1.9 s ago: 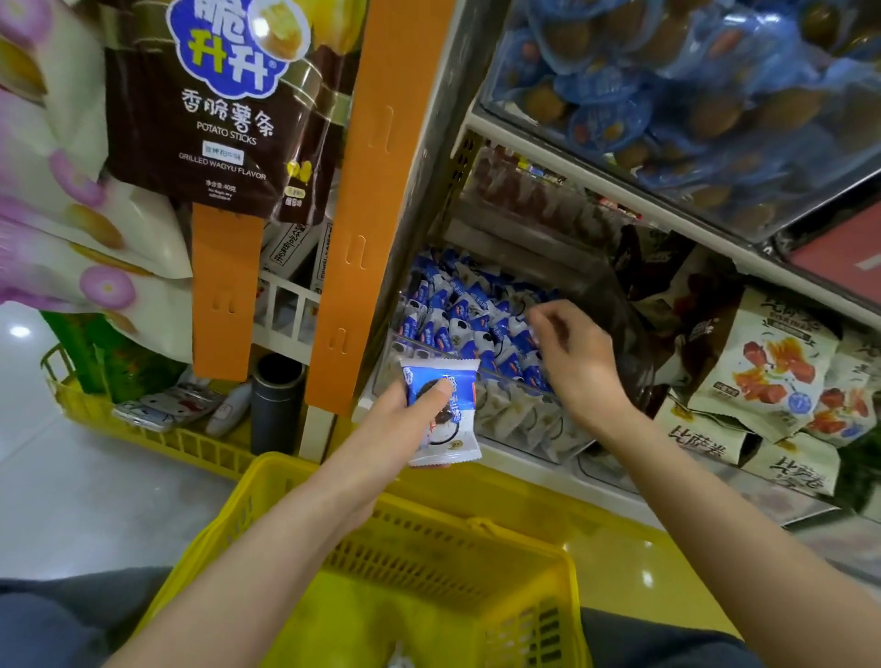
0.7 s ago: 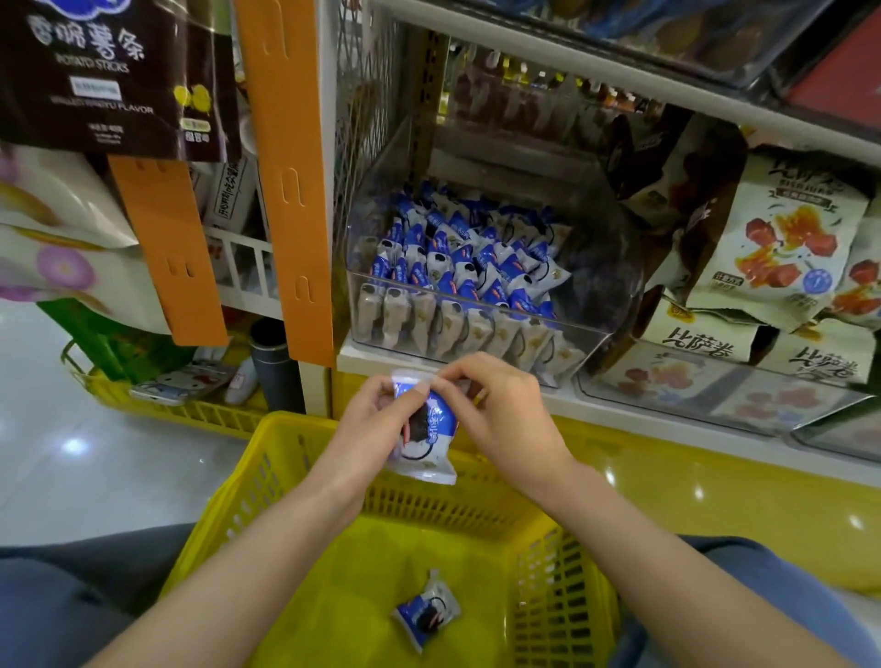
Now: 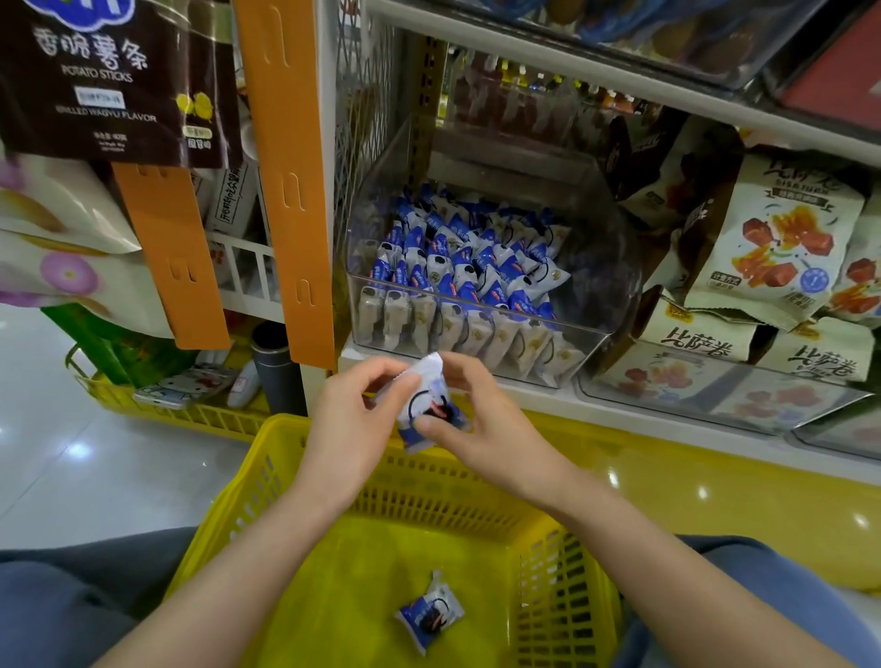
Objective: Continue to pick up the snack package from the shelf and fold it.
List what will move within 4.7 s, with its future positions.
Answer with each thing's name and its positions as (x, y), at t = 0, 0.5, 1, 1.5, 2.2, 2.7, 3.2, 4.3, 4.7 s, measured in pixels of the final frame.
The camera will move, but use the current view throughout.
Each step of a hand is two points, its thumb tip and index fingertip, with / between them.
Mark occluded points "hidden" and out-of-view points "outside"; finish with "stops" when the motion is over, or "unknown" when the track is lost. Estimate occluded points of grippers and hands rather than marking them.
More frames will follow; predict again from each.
blue and white cookie packet: (427, 404) (421, 435) (444, 387) (405, 360) (441, 386) (432, 398) (425, 413) (455, 360) (560, 228)
left hand: (415, 372)/(428, 376) (420, 376)/(431, 391) (411, 375)/(406, 375) (403, 353)/(419, 345) (434, 400)/(433, 364) (416, 387)/(420, 364) (412, 384)/(413, 370) (409, 329)/(427, 334) (445, 286)/(445, 281)
right hand: (412, 420)/(427, 359) (431, 386)/(433, 396) (458, 360)/(458, 362) (427, 397)/(420, 384) (444, 374)/(449, 380) (413, 403)/(441, 392) (407, 424)/(432, 399) (462, 360)/(462, 333) (564, 215)/(575, 195)

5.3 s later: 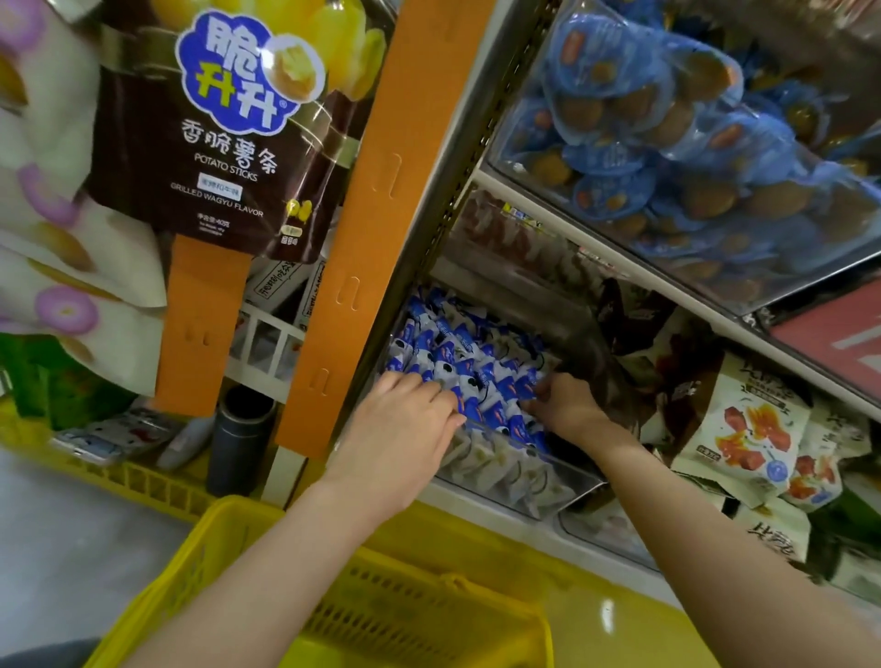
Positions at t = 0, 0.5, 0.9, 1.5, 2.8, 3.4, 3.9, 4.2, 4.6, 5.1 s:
blue and white cookie packet: (537, 416) hidden hidden hidden (555, 435) stops
blue and white cookie packet: hidden hidden (421, 310) (481, 348) (417, 568) (434, 505) (433, 569) (427, 579) (443, 532) (428, 516)
left hand: (468, 406)/(464, 399) (435, 412)/(435, 407) (432, 418)/(432, 416) (447, 415)/(463, 408) (428, 489)/(427, 512) (412, 465)/(421, 469) (434, 501)/(447, 522) (428, 499)/(437, 523) (457, 534)/(447, 498) (432, 496)/(430, 500)
right hand: (522, 397)/(529, 396) (451, 322)/(449, 321) (419, 313)/(427, 319) (500, 344)/(491, 340) (434, 507)/(435, 509) (433, 537)/(444, 501) (446, 505)/(447, 514) (439, 525)/(438, 519) (473, 489)/(472, 496) (433, 513)/(431, 489)

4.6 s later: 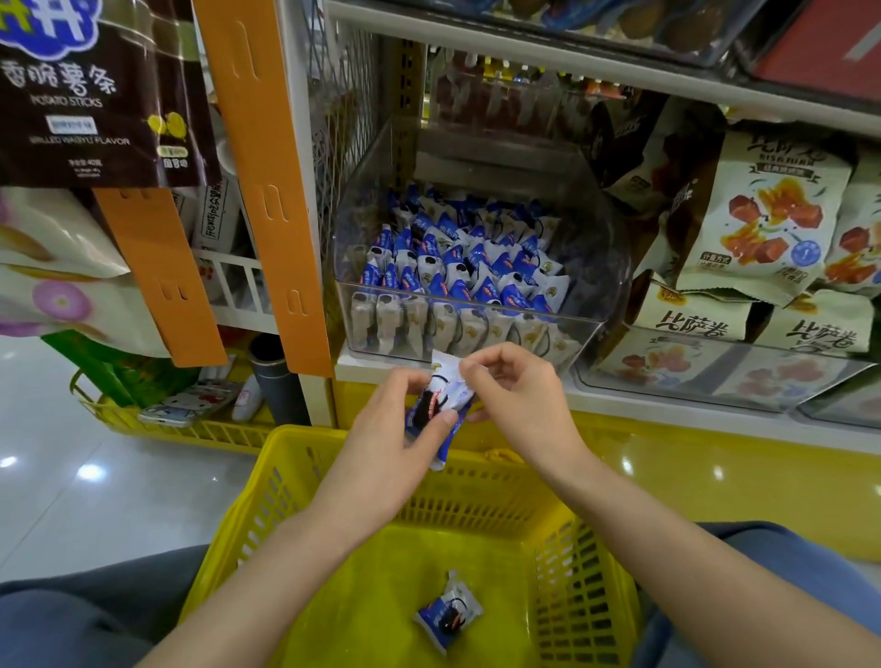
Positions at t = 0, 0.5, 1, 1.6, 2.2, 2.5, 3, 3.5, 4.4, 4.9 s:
blue and white cookie packet: (439, 406) (424, 396) (420, 401) (431, 399) (423, 408) (392, 389) (436, 389) (440, 398) (315, 304) (335, 341)
blue and white cookie packet: hidden hidden hidden hidden hidden hidden hidden hidden (420, 222) (437, 190)
left hand: (451, 405)/(437, 376) (422, 378)/(424, 383) (420, 368)/(428, 363) (423, 375)/(426, 371) (421, 380)/(412, 371) (386, 353)/(405, 359) (423, 355)/(434, 377) (434, 368)/(452, 373) (305, 283)/(308, 265) (324, 323)/(338, 318)
right hand: (461, 362)/(459, 369) (423, 392)/(423, 373) (421, 395)/(422, 371) (443, 381)/(431, 379) (435, 386)/(423, 381) (394, 435)/(400, 369) (451, 359)/(445, 387) (440, 337)/(448, 359) (412, 230)/(437, 237) (443, 160)/(437, 178)

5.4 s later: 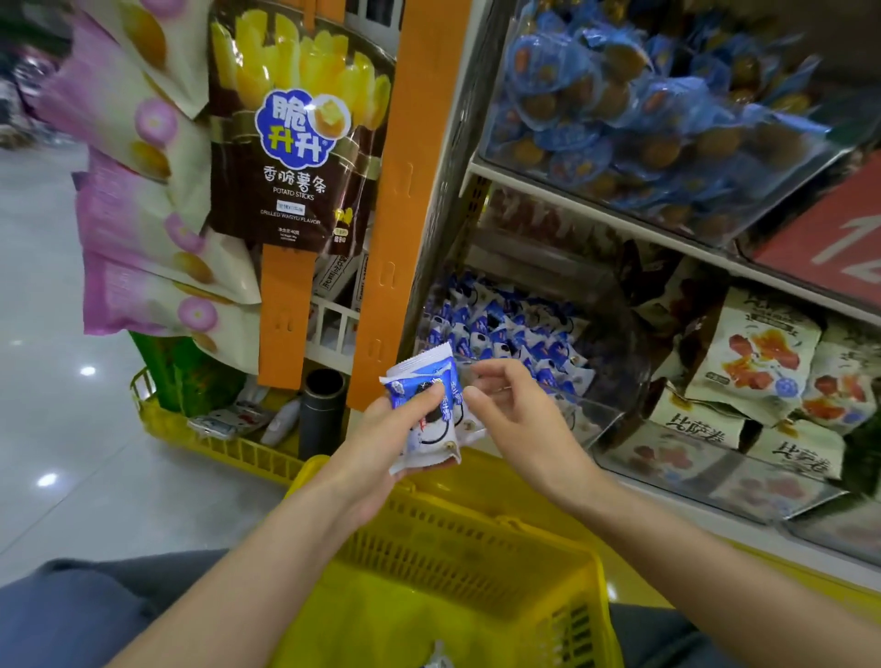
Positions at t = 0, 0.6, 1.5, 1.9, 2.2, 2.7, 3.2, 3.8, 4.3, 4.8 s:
blue and white cookie packet: (438, 393) (505, 272) (462, 285) (457, 290) (457, 297) (461, 292) hidden hidden hidden hidden
blue and white cookie packet: (423, 420) (418, 386) (420, 372) (417, 375) (413, 371) (417, 369) (450, 399) (458, 459) (476, 406) (472, 466)
left hand: (447, 387)/(455, 380) (430, 356)/(439, 361) (429, 340)/(432, 341) (429, 342)/(430, 348) (424, 339)/(425, 342) (426, 343)/(425, 344) (463, 390)/(463, 365) (460, 404)/(465, 425) (448, 411)/(450, 407) (464, 431)/(467, 437)
right hand: (463, 385)/(463, 366) (513, 273)/(513, 272) (464, 286)/(470, 298) (455, 301)/(458, 286) (451, 305)/(462, 306) (461, 283)/(473, 310) (463, 367)/(457, 357) (465, 423)/(463, 419) (505, 408)/(502, 415) (467, 427)/(461, 420)

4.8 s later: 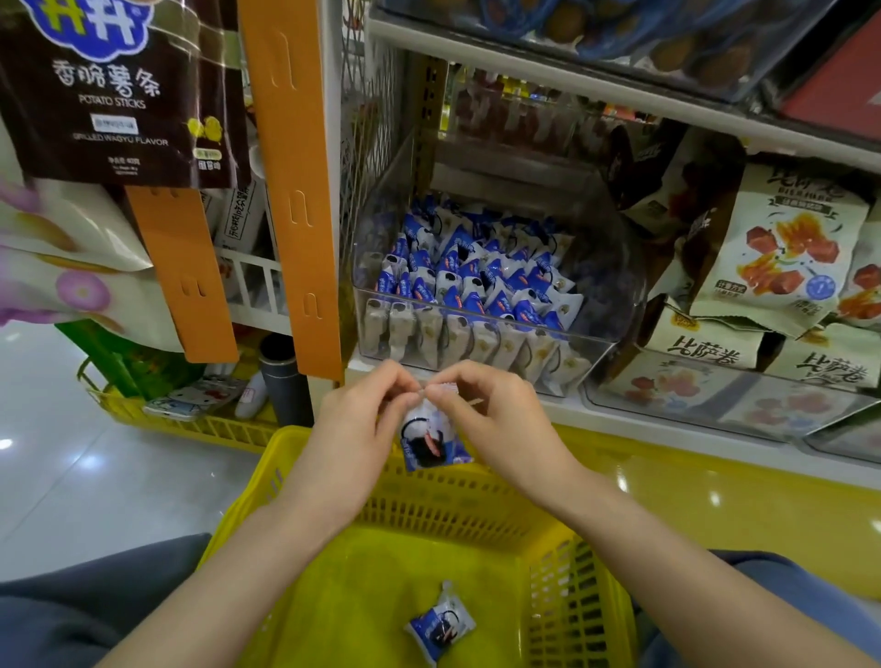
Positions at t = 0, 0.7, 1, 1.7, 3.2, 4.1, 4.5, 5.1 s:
blue and white cookie packet: (432, 431) (427, 437) (432, 368) (428, 380) (432, 388) (479, 200) (456, 207) (446, 231)
left hand: (420, 390)/(423, 398) (420, 377)/(433, 395) (392, 363)/(419, 389) (409, 368)/(409, 348) (416, 373)/(429, 360) (426, 296)/(430, 290) (421, 302)/(421, 312) (418, 292)/(421, 311)
right hand: (421, 385)/(415, 377) (425, 390)/(427, 390) (456, 354)/(456, 354) (434, 373)/(420, 361) (396, 428)/(431, 351) (484, 192)/(490, 201) (456, 195)/(461, 204) (434, 241)/(450, 229)

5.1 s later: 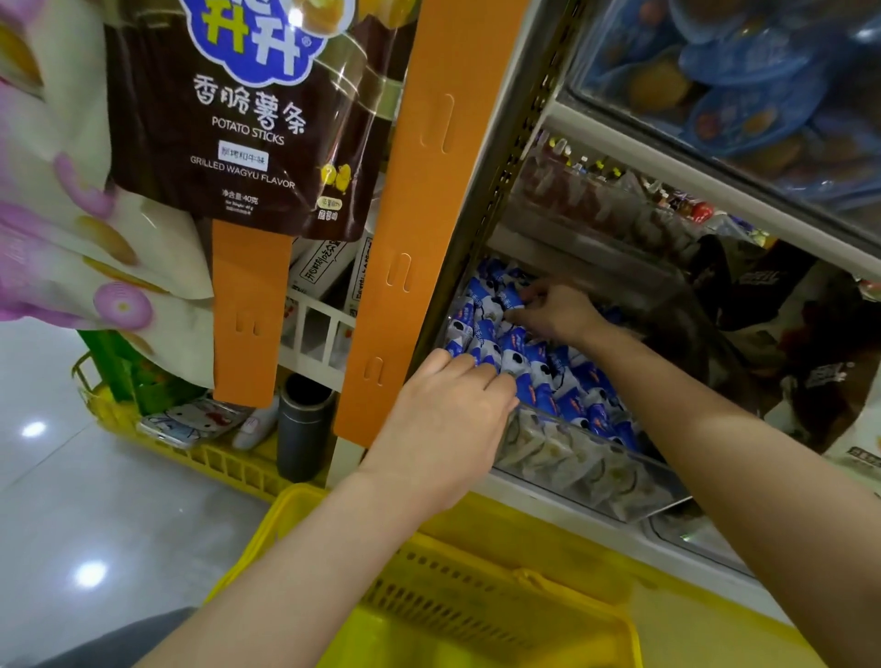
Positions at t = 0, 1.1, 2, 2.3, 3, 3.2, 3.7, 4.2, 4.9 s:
blue and white cookie packet: hidden (578, 286) (484, 602) (504, 599) (504, 577) (513, 609) (516, 604) (496, 505) (544, 530)
left hand: (513, 390)/(502, 405) (519, 389)/(523, 375) (491, 520)/(493, 543) (514, 528)/(512, 531) (504, 527)/(519, 544) (511, 527)/(526, 538) (505, 518)/(515, 534) (488, 481)/(511, 492) (559, 577)/(549, 533)
right hand: (502, 312)/(516, 301) (589, 262)/(582, 277) (495, 542)/(500, 551) (527, 535)/(526, 539) (494, 557)/(507, 497) (514, 534)/(516, 534) (527, 541)/(529, 544) (513, 567)/(508, 553) (541, 520)/(533, 508)

